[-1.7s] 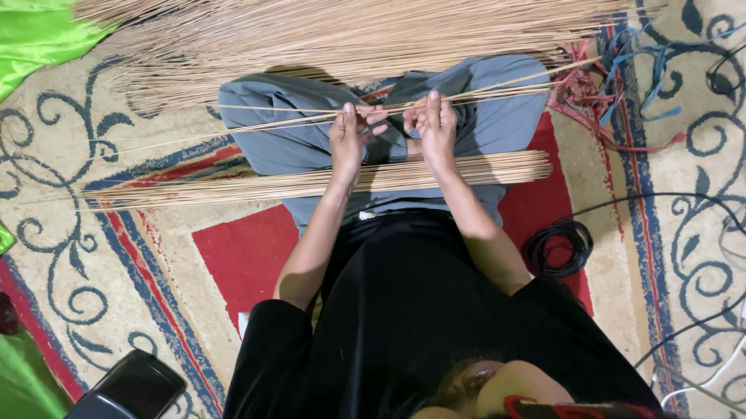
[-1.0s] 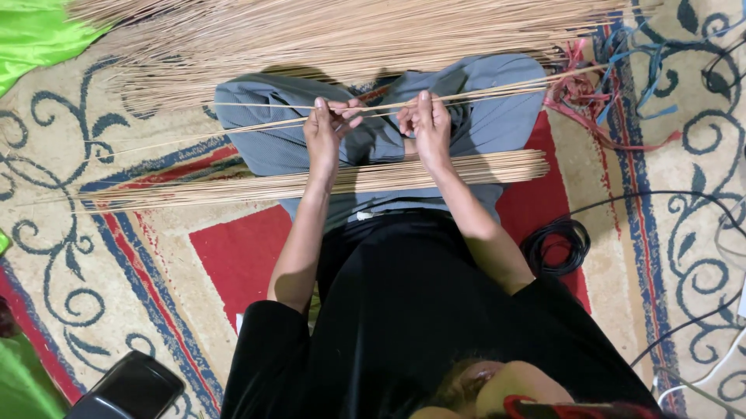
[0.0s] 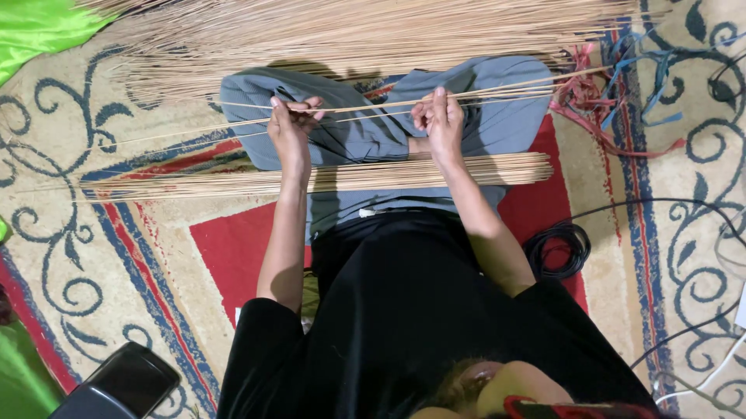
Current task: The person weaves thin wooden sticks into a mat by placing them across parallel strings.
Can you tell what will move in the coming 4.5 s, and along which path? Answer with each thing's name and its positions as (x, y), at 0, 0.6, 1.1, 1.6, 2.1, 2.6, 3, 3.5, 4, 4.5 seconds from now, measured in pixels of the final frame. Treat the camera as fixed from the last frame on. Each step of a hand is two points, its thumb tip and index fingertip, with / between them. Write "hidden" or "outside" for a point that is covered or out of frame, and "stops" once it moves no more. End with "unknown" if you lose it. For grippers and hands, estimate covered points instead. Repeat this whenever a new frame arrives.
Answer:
thin wooden stick: (375, 106) (379, 101) (389, 99) (339, 113) (337, 106) (335, 110) (337, 112) (335, 128) (337, 136) (341, 137)
left hand: (269, 101)/(304, 106) (244, 105)/(278, 109) (231, 105)/(262, 103) (339, 109)/(350, 112) (285, 110)/(309, 104) (275, 111)/(296, 105) (286, 113)/(300, 101) (316, 126)/(325, 118) (356, 138)/(351, 132) (352, 131)/(354, 138)
right hand: (444, 88)/(427, 97) (459, 86)/(443, 96) (475, 84)/(458, 93) (435, 102)/(421, 103) (486, 86)/(468, 86) (505, 85)/(494, 73) (502, 92)/(501, 81) (496, 106)/(493, 101) (448, 128)/(442, 126) (442, 124)/(436, 127)

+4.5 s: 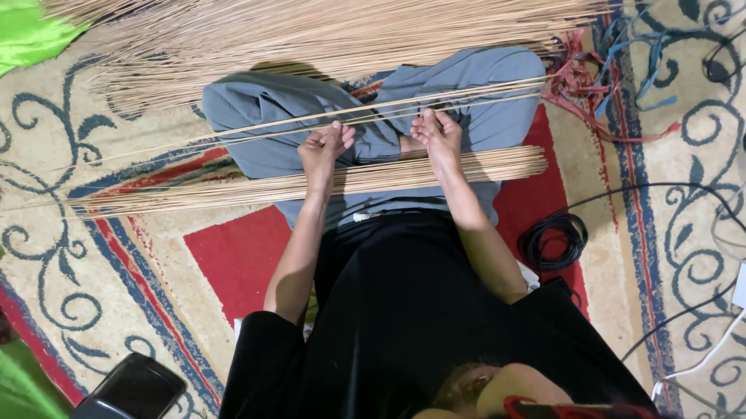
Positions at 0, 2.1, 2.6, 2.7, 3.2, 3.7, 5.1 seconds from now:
thin wooden stick: hidden hidden hidden hidden (328, 30) (305, 89) (262, 117)
left hand: (335, 121)/(338, 128) (346, 23)/(348, 17) (326, 14)/(330, 8) (317, 11)/(317, 7) (270, 33)/(257, 49) (240, 94)/(241, 71) (323, 105)/(343, 100)
right hand: (429, 107)/(423, 110) (460, 9)/outside outside outside (428, 20)/(448, 34) (487, 69)/(497, 56) (464, 90)/(440, 88)

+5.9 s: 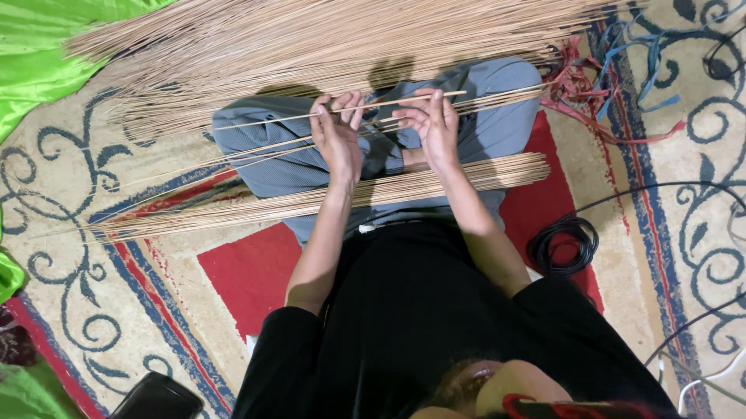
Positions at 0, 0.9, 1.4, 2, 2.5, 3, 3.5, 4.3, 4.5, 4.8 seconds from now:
thin wooden stick: (247, 125) (248, 119) (268, 115) (304, 110) (326, 110) (346, 105) (387, 105) (406, 109) (414, 104) (419, 99)
left hand: (316, 107)/(326, 96) (321, 106)/(336, 105) (273, 113)/(294, 113) (316, 108)/(337, 101) (314, 105)/(339, 108) (333, 100)/(362, 99) (293, 107)/(317, 107) (277, 120)/(302, 122) (277, 120)/(302, 121) (274, 120)/(298, 115)
right hand: (441, 92)/(420, 92) (465, 85)/(441, 91) (486, 79)/(463, 83) (450, 94)/(428, 93) (469, 79)/(448, 87) (444, 105)/(425, 101) (484, 87)/(464, 87) (455, 91)/(435, 97) (456, 90)/(436, 95) (468, 87)/(446, 90)

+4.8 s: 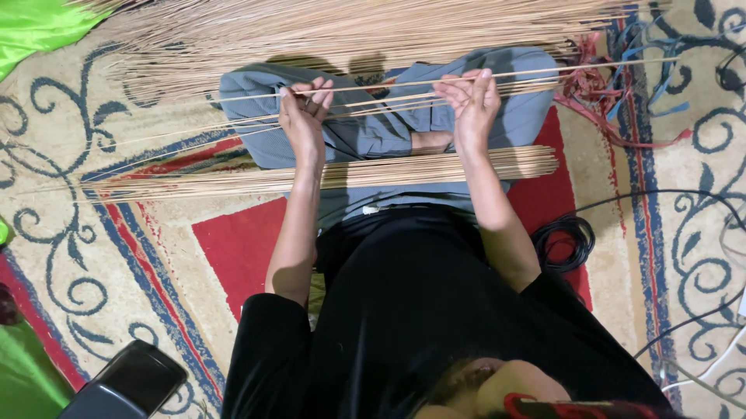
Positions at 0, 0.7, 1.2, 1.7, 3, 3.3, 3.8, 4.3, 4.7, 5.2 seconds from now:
thin wooden stick: (437, 81) (477, 80) (478, 81) (417, 87) (295, 93) (301, 100) (330, 98) (340, 105) (353, 124) (350, 127)
left hand: (281, 91)/(307, 88) (247, 95)/(276, 100) (229, 94)/(261, 96) (284, 94)/(301, 79) (319, 93)/(332, 86) (293, 101)/(314, 96) (306, 101)/(327, 96) (285, 109)/(297, 103) (285, 127)/(295, 122) (303, 130)/(312, 137)
right hand: (489, 73)/(465, 75) (521, 69)/(499, 71) (533, 69)/(510, 71) (482, 83)/(462, 84) (480, 85)/(457, 75) (499, 81)/(477, 78) (502, 82)/(484, 77) (480, 94)/(470, 93) (484, 111)/(477, 114) (483, 108)/(470, 115)

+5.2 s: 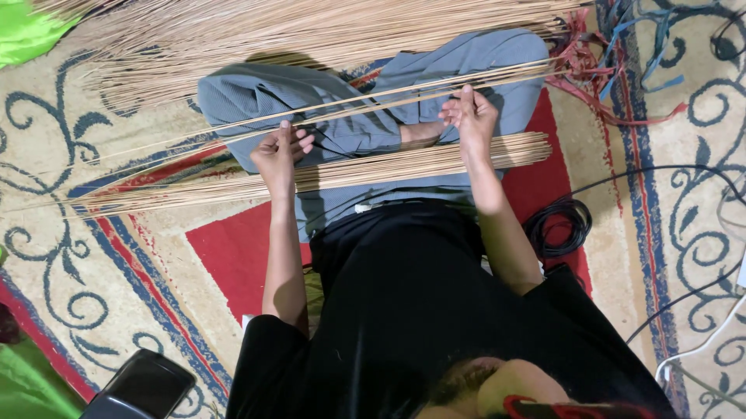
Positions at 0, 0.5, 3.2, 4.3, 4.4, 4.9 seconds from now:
thin wooden stick: hidden hidden hidden (391, 52) (340, 71) (265, 95)
left hand: (282, 123)/(293, 129) (281, 123)/(293, 137) outside (268, 70)/(258, 52) (306, 76)/(303, 61) (303, 84)/(310, 72)
right hand: (470, 86)/(458, 93) (464, 90)/(453, 103) outside (514, 33)/(508, 29) (473, 50)/(467, 44) (484, 52)/(472, 49)

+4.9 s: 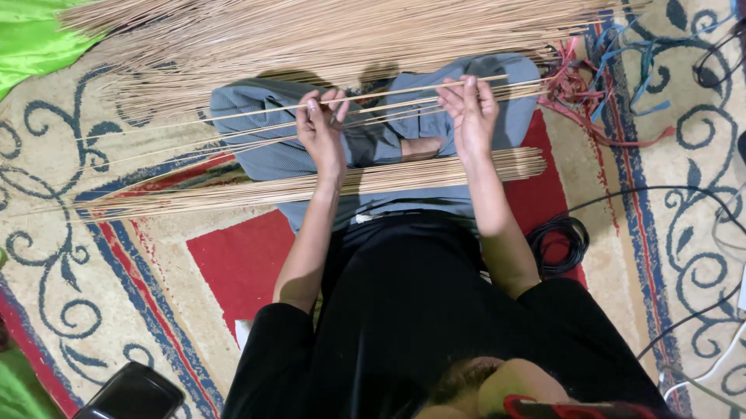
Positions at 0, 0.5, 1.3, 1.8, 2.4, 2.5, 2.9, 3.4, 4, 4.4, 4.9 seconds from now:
thin wooden stick: (274, 111) (268, 114) (268, 108) (287, 110) (310, 113) (314, 111) (326, 117) (378, 108) (392, 106) (414, 104) (431, 96)
left hand: (310, 102)/(317, 92) (331, 106)/(340, 99) (324, 102)/(340, 95) (334, 101)/(350, 99) (287, 117)/(297, 105) (291, 115)/(304, 104) (291, 114)/(313, 115) (308, 113)/(331, 107) (313, 107)/(335, 106) (289, 108)/(317, 108) (289, 106)/(317, 106)
right hand: (475, 79)/(465, 77) (460, 88)/(444, 93) (469, 86)/(448, 88) (467, 90)/(445, 90) (461, 85)/(443, 88) (449, 89)/(432, 92) (456, 88)/(437, 96) (437, 99)/(416, 101) (441, 95)/(421, 96) (446, 91)/(427, 95) (464, 85)/(444, 90)

